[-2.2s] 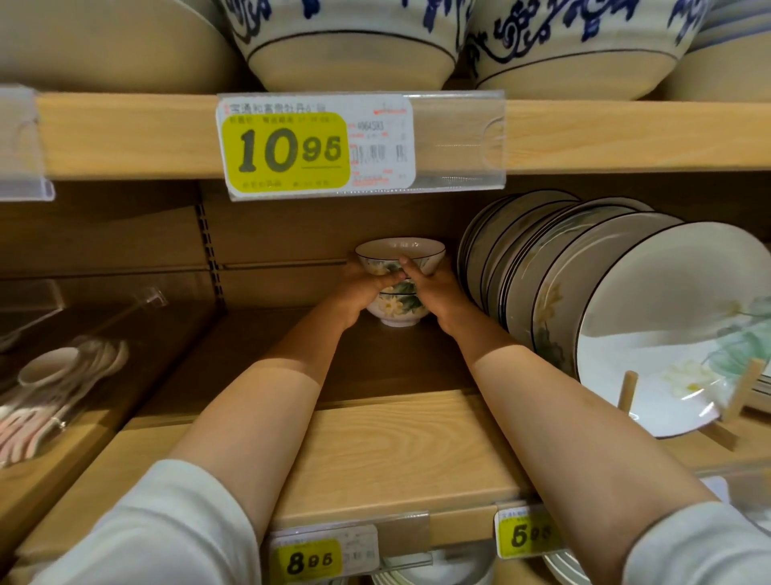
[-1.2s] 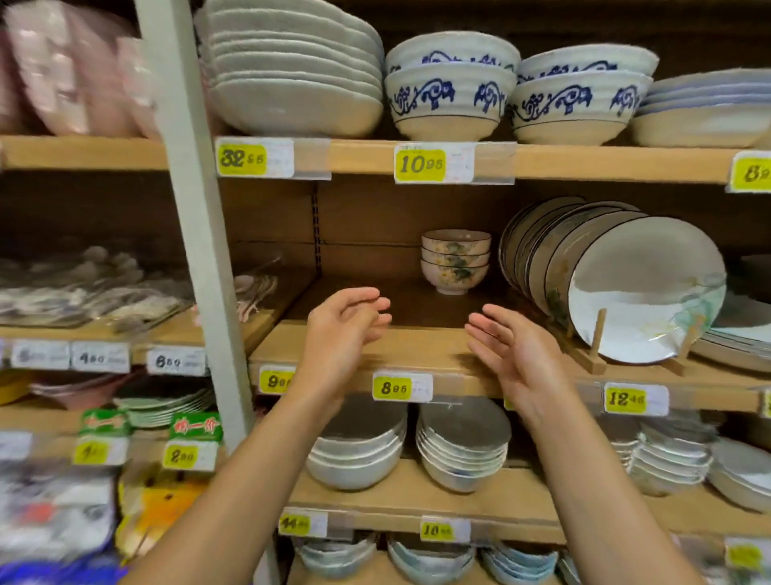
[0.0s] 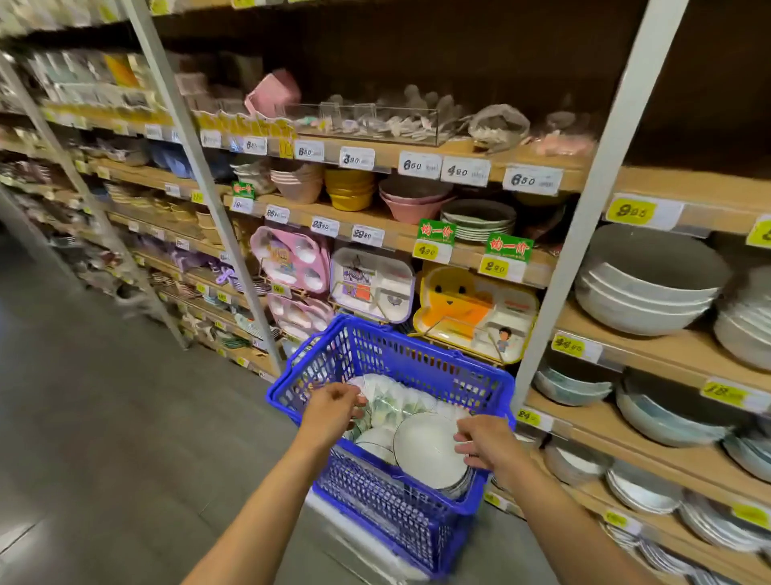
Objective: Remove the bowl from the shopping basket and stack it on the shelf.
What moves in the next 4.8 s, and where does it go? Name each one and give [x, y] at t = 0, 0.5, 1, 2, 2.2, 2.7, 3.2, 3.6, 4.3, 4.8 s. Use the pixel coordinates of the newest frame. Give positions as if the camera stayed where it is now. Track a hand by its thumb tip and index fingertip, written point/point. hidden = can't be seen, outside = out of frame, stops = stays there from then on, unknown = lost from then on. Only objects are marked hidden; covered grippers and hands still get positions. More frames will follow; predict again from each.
white floral bowl with dark rim: [430, 450] [429, 447] [427, 454] [439, 359] [446, 311] [477, 240] [680, 241] outside outside outside
left hand: [352, 392]/[363, 396] [393, 400]/[390, 397] [405, 433]/[409, 431] [411, 356]/[431, 337] [418, 315]/[440, 295] [462, 217]/[481, 203] [613, 218]/[644, 207] outside outside outside
right hand: [458, 427]/[456, 431] [451, 441]/[465, 434] [471, 445]/[469, 424] [461, 379]/[469, 367] [471, 323]/[486, 304] [525, 262]/[538, 235] outside outside outside outside

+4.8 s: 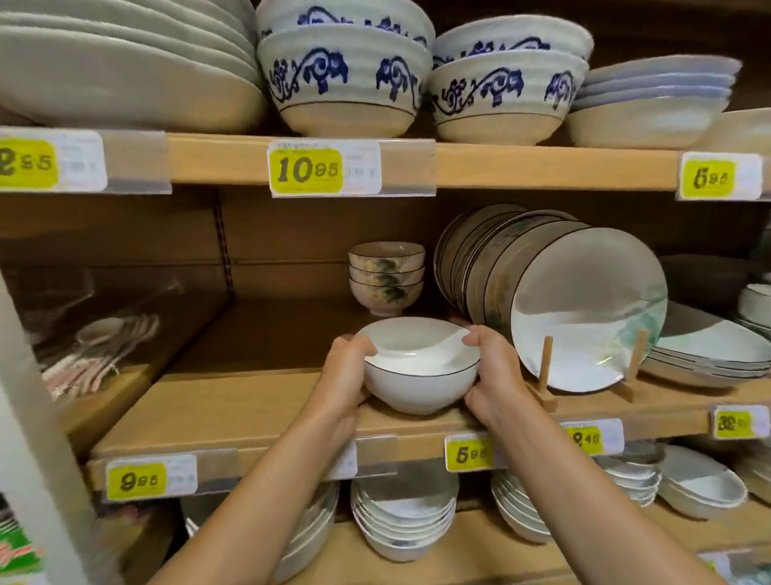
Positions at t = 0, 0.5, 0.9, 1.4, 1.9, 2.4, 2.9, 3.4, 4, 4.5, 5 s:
white floral bowl with dark rim: [418, 363] [413, 358] [412, 356] [414, 357] [412, 354] [406, 352] [409, 350] [408, 336] [375, 233] [376, 230] [382, 237]
left hand: [372, 352]/[375, 337] [367, 351]/[377, 337] [367, 342]/[376, 333] [372, 346]/[379, 331] [374, 328]/[356, 312] [345, 324]/[349, 324] [369, 344]/[359, 332] [376, 359]/[358, 311] [354, 252]/[353, 226] [363, 230]/[358, 210] [380, 241]/[373, 232]
right hand: [460, 346]/[450, 327] [443, 344]/[458, 316] [442, 344]/[434, 332] [447, 346]/[447, 332] [453, 337]/[441, 333] [454, 326]/[440, 324] [462, 328]/[451, 328] [438, 369]/[434, 324] [376, 251]/[390, 211] [371, 216]/[379, 198] [391, 220]/[392, 222]

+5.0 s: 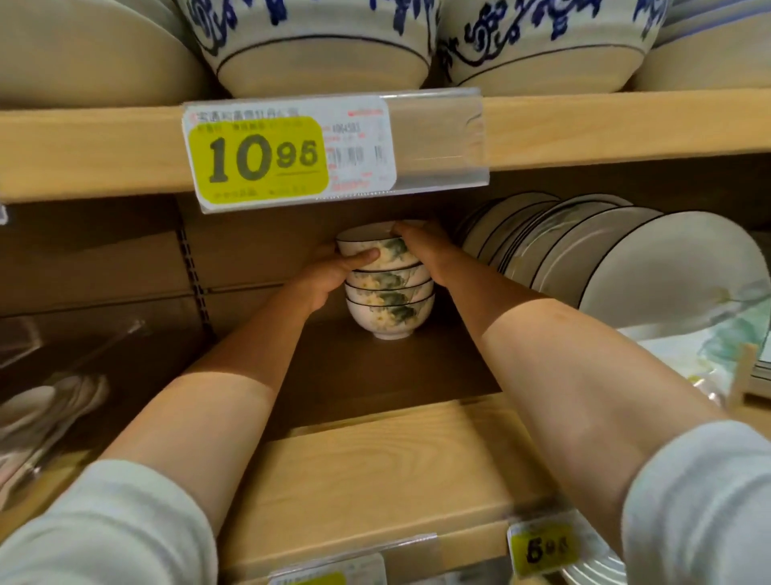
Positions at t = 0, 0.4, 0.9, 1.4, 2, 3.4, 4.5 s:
left hand: [380, 253]/[370, 242] [384, 265]/[367, 252] [387, 267]/[374, 259] [387, 263]/[380, 259] [317, 290]/[341, 292] unknown
right hand: [391, 225]/[391, 229] [413, 243]/[413, 245] [412, 229]/[414, 228] [407, 232]/[424, 228] [453, 287]/[434, 283] outside outside

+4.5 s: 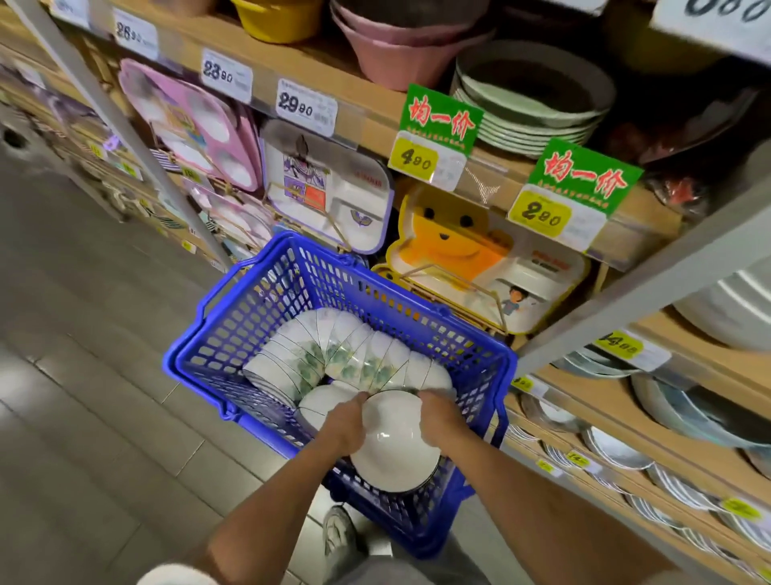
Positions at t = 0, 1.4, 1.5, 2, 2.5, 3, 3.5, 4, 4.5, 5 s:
white floral bowl with dark rim: [394, 440] hidden hidden hidden hidden outside outside outside outside outside

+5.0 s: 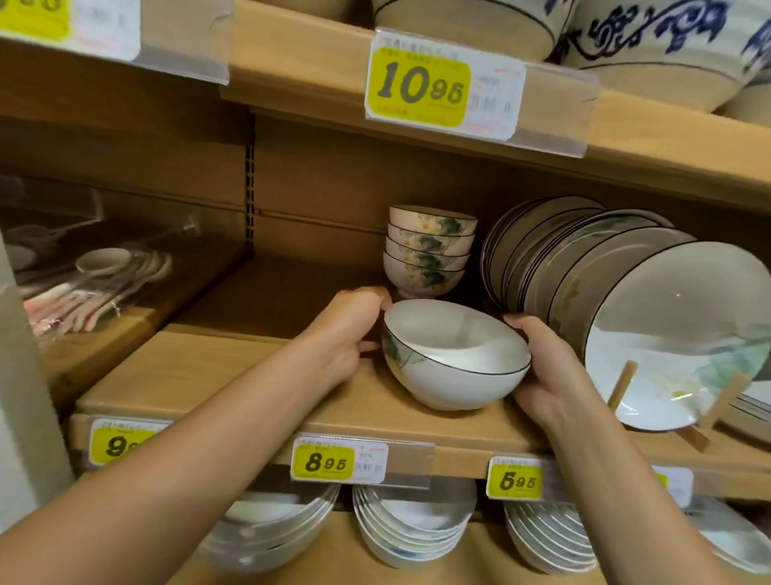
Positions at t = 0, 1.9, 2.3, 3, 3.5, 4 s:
white floral bowl with dark rim: [455, 355] [444, 190] [436, 209] stops
left hand: [387, 312]/[396, 304] [433, 166]/[420, 160] [423, 197]/[416, 197] [418, 182]/[409, 195] [408, 187]/[401, 196] [410, 188]/[409, 202]
right hand: [498, 326]/[487, 322] [481, 163]/[474, 168] [478, 186]/[472, 192] [489, 193]/[485, 202] [482, 196]/[472, 204] [481, 195]/[479, 209]

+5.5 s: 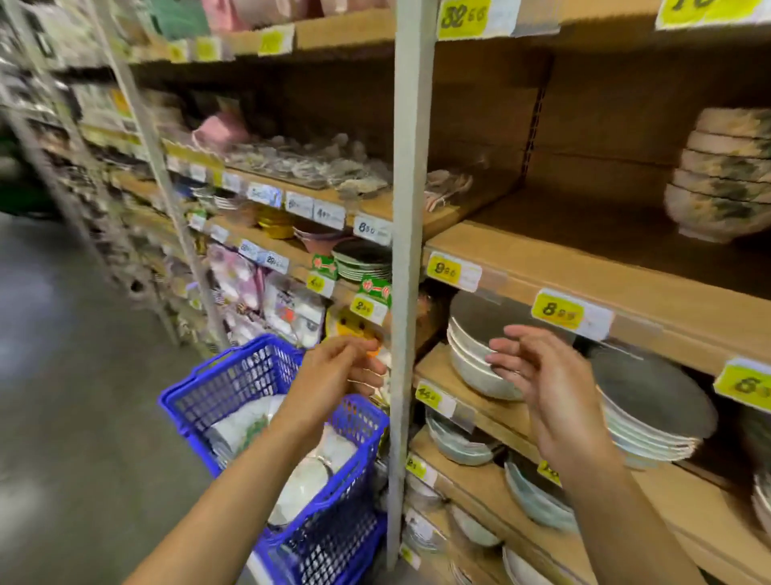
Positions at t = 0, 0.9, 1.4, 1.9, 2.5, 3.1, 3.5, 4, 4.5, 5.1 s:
white floral bowl with dark rim: [299, 489] [299, 489] [290, 494] [293, 492] [276, 356] [295, 301] [449, 354] [650, 323] [685, 248] [722, 255]
left hand: [356, 355]/[379, 353] [234, 412]/[238, 423] [258, 469]/[257, 470] [276, 469]/[276, 476] [273, 340]/[294, 334] [305, 286]/[342, 285] [441, 316]/[485, 307] [604, 282]/[626, 265] [642, 228]/[652, 201] [666, 247]/[654, 224]
right hand: [525, 342]/[505, 333] [310, 445]/[304, 442] [313, 475]/[338, 471] [324, 471]/[325, 467] [314, 349]/[311, 344] [351, 302]/[372, 281] [552, 371]/[539, 318] [768, 332]/[759, 304] [751, 271]/outside outside/[767, 265]

